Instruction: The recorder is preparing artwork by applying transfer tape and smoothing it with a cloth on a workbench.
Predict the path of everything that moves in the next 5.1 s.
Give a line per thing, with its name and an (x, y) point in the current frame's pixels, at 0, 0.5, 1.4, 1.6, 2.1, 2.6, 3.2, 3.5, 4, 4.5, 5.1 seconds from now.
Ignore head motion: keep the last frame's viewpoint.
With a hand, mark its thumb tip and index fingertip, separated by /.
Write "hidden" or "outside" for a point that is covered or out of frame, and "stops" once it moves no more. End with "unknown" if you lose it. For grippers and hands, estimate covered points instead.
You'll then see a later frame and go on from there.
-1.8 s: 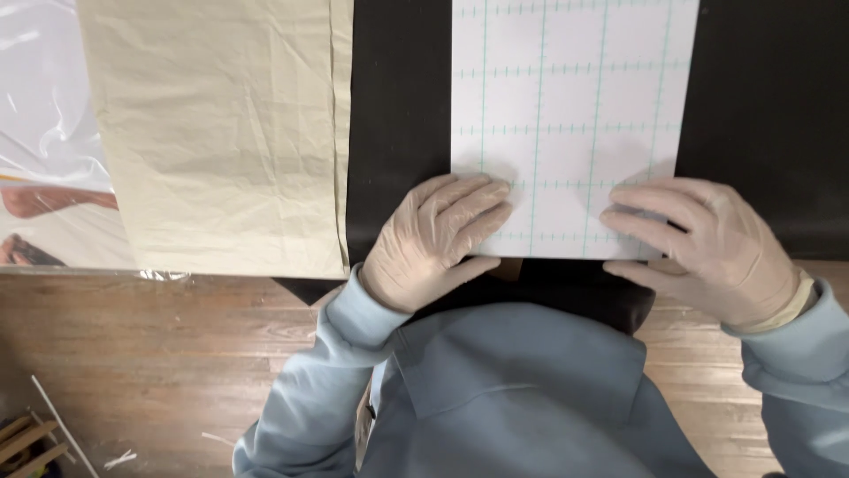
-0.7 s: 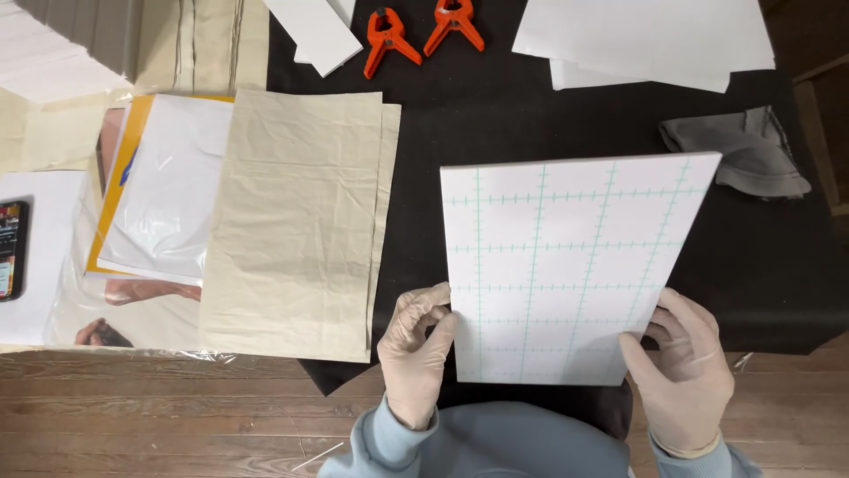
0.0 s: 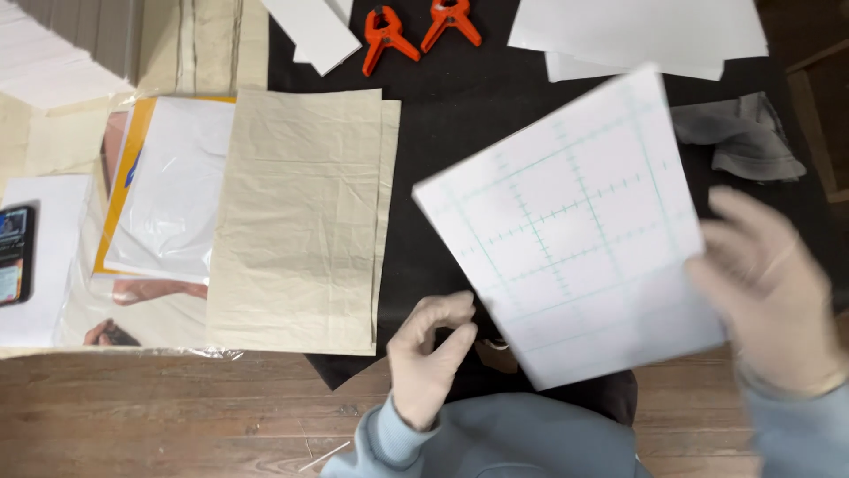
white board with green grid sheet: (577, 232) (571, 252) (523, 229) (527, 236) (528, 239) (527, 239) (525, 240) (526, 239) (522, 237) (524, 238) (528, 241)
left hand: (463, 326)/(458, 302) (496, 345)/(517, 326) (501, 346)/(509, 308) (503, 356)/(504, 301) (514, 351)/(506, 297) (522, 343)/(507, 291) (517, 356)/(507, 292) (520, 356)/(507, 291) (520, 357)/(504, 290) (489, 361)/(496, 287) (554, 426)/(552, 362)
right hand: (692, 269)/(708, 205) (526, 185)/(493, 187) (571, 356)/(561, 309) (568, 357)/(560, 310) (561, 353)/(557, 307) (562, 350)/(556, 310) (562, 348)/(556, 310) (560, 336)/(557, 306) (558, 335)/(557, 318) (559, 327)/(561, 313) (562, 324)/(567, 310)

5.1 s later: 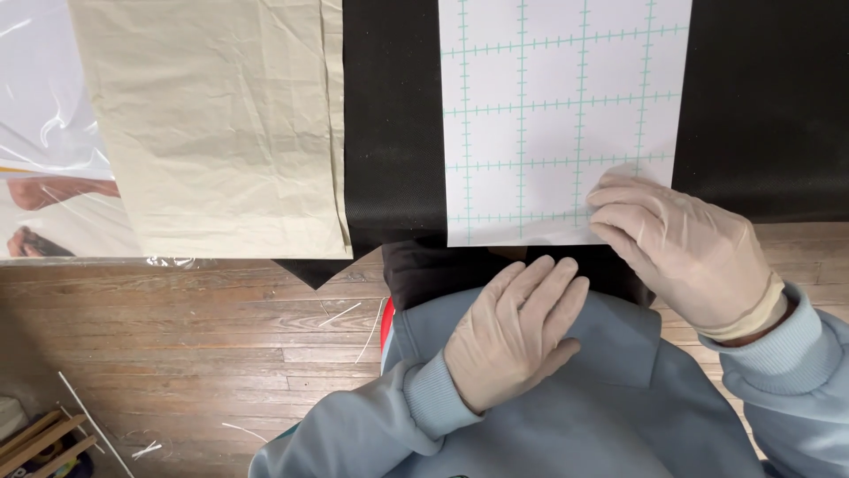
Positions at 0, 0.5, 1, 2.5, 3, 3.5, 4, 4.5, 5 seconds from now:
left hand: (572, 343)/(580, 278) (565, 327)/(563, 249) (567, 317)/(560, 234) (550, 298)/(549, 224) (549, 292)/(550, 225) (526, 239)/(545, 216) (520, 232)/(536, 213) (511, 230)/(527, 215) (511, 226)/(518, 214)
right hand: (598, 226)/(610, 209) (600, 228)/(608, 208) (591, 293)/(592, 246) (553, 301)/(576, 224) (554, 302)/(581, 225) (612, 247)/(579, 224) (610, 249)/(581, 224) (615, 249)/(583, 223) (619, 249)/(582, 226)

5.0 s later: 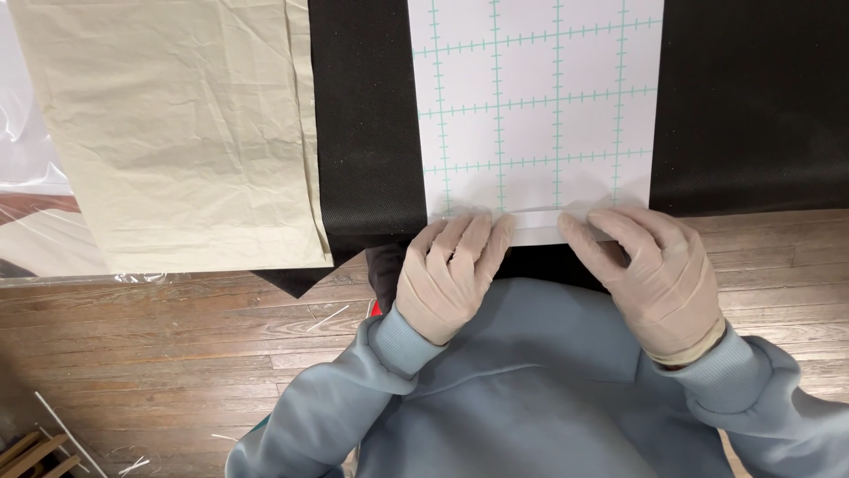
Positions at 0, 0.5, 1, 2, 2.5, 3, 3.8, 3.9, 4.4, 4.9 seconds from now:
left hand: (493, 221)/(500, 209) (471, 234)/(516, 207) (472, 234)/(503, 205) (463, 230)/(461, 216) (453, 222)/(483, 203) (460, 225)/(500, 203) (437, 217)/(469, 202) (433, 216)/(463, 202) (451, 222)/(441, 200) (452, 218)/(425, 203)
right hand: (602, 240)/(565, 219) (612, 240)/(550, 215) (613, 246)/(573, 218) (611, 236)/(619, 214) (614, 234)/(614, 212) (587, 242)/(539, 210) (619, 236)/(591, 215) (634, 232)/(603, 212) (628, 235)/(623, 213) (630, 230)/(636, 207)

